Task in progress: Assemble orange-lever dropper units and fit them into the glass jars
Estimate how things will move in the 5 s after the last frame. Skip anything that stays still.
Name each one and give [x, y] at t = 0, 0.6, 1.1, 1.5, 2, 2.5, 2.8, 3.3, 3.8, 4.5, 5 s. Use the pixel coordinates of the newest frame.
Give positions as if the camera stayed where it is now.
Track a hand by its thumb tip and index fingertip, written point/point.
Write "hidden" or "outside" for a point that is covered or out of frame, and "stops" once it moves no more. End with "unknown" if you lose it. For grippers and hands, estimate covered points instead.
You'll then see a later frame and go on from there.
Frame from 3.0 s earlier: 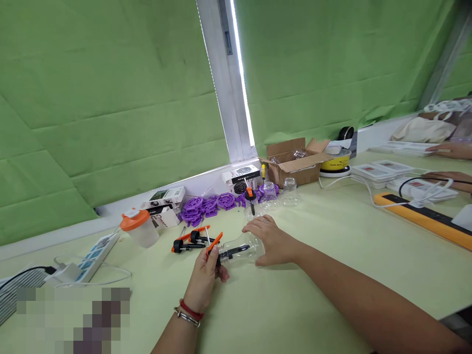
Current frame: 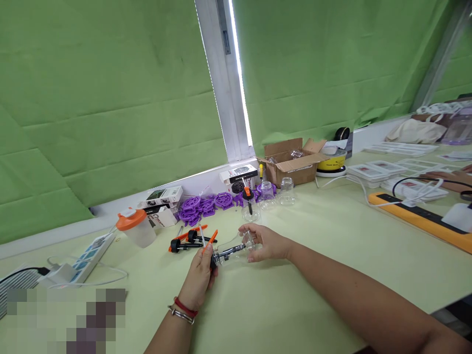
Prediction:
clear glass jar: [242, 247] [239, 251] [241, 253] [240, 257] [238, 250] stops
right hand: [249, 264]/[240, 233] [249, 262]/[233, 241] [250, 278]/[237, 238] [240, 254]/[243, 251] [243, 244]/[239, 233] [243, 235]/[244, 245] [244, 228]/[246, 250] [248, 250]/[241, 231] [247, 243]/[243, 236] [247, 229]/[252, 249] [254, 255]/[243, 230]

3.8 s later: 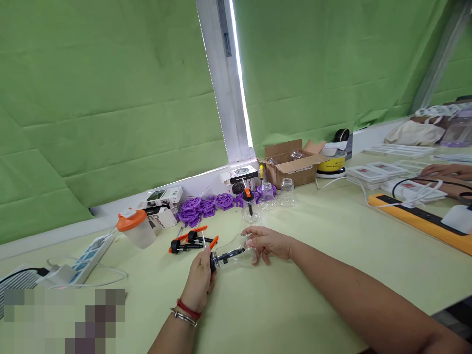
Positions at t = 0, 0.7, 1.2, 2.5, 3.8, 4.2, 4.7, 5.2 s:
right hand: [248, 244]/[243, 237] [247, 230]/[253, 250] [255, 256]/[243, 230] [257, 258]/[245, 234] [253, 263]/[240, 226] [255, 267]/[240, 231] [252, 258]/[242, 237] [247, 233]/[255, 253]

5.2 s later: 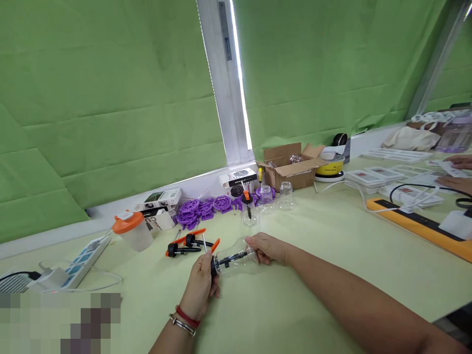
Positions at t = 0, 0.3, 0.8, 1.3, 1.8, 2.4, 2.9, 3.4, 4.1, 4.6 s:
clear glass jar: [240, 256] [239, 252] [239, 254] [240, 254] [244, 258] [242, 255] [242, 256] [240, 250] [303, 199] [279, 217]
orange-lever dropper unit: [217, 263] [215, 262] [217, 262] [218, 261] [220, 262] [217, 262] [218, 263] [216, 259] [309, 190] [278, 205]
left hand: [212, 249]/[217, 266] [210, 249]/[217, 265] [210, 249]/[216, 266] [211, 248]/[216, 267] [216, 249]/[217, 265] [211, 247]/[216, 264] [213, 248]/[216, 265] [211, 246]/[212, 262] [220, 253]/[214, 250] [220, 254]/[214, 250]
right hand: [245, 237]/[253, 258] [253, 259]/[239, 231] [249, 254]/[243, 244] [244, 242]/[251, 250] [245, 240]/[252, 253] [250, 273]/[238, 238] [247, 264]/[239, 244] [248, 270]/[230, 236] [289, 203]/[300, 187] [278, 230]/[274, 209]

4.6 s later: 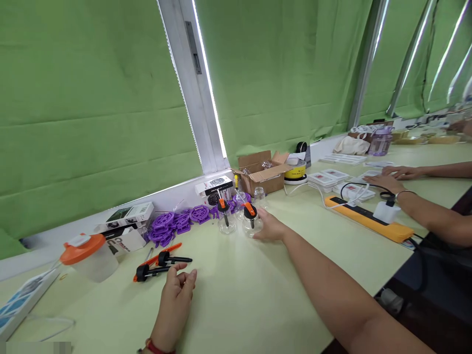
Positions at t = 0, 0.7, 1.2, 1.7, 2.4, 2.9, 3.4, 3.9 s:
clear glass jar: [252, 223] [237, 228] [233, 224] stops
orange-lever dropper unit: [251, 211] [233, 211] [231, 208] stops
clear glass jar: [260, 200] [260, 200] [260, 200] [261, 201] [268, 200] [252, 207] [229, 253] [226, 261]
orange-lever dropper unit: [147, 271] [147, 271] [146, 272] [145, 277] [143, 283] [129, 285] [165, 269] [193, 272]
left hand: [196, 270]/[190, 266] [197, 270]/[189, 267] [148, 271]/[140, 270] unknown
right hand: [254, 236]/[250, 216] [239, 238]/[238, 219] [238, 225]/[240, 213] [258, 210]/[269, 198] [261, 208]/[275, 200] [248, 220]/[260, 199] [238, 261]/[232, 236] [236, 273]/[229, 245]

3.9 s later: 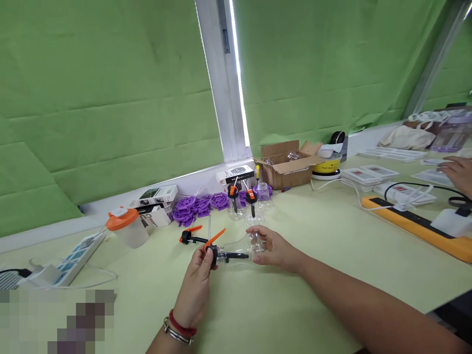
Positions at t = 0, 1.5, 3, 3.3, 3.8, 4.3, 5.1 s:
clear glass jar: [247, 248] [253, 255] [246, 249] [249, 253] [245, 248] [247, 251] [248, 252]
left hand: [211, 250]/[217, 251] [226, 263]/[224, 261] [219, 259]/[219, 253] [223, 262]/[221, 256] [219, 258]/[217, 254] [223, 263]/[221, 256] [223, 262]/[221, 258]
right hand: [254, 260]/[248, 233] [253, 236]/[248, 245] [256, 256]/[246, 230] [256, 236]/[256, 252] [257, 258]/[247, 229] [257, 234]/[257, 250] [256, 233]/[255, 252]

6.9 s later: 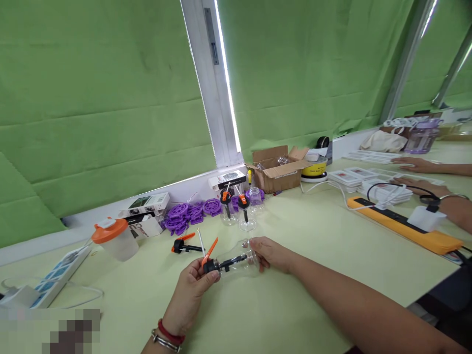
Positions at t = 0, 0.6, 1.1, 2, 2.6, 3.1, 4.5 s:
clear glass jar: [243, 258] [240, 254] [239, 254] [238, 252] [241, 254] [241, 253] [279, 209]
orange-lever dropper unit: [212, 264] [210, 263] [208, 262] [209, 263] [211, 264] [211, 265] [280, 194]
left hand: [219, 270]/[217, 263] [215, 268]/[215, 262] [213, 264]/[212, 261] [214, 266]/[213, 262] [217, 269]/[215, 264] [219, 269]/[216, 262] [190, 254]/[182, 241]
right hand: [249, 238]/[245, 256] [250, 254]/[240, 240] [249, 248]/[239, 237] [247, 259]/[239, 231] [243, 247]/[239, 242] [243, 244]/[239, 240] [275, 216]/[284, 205]

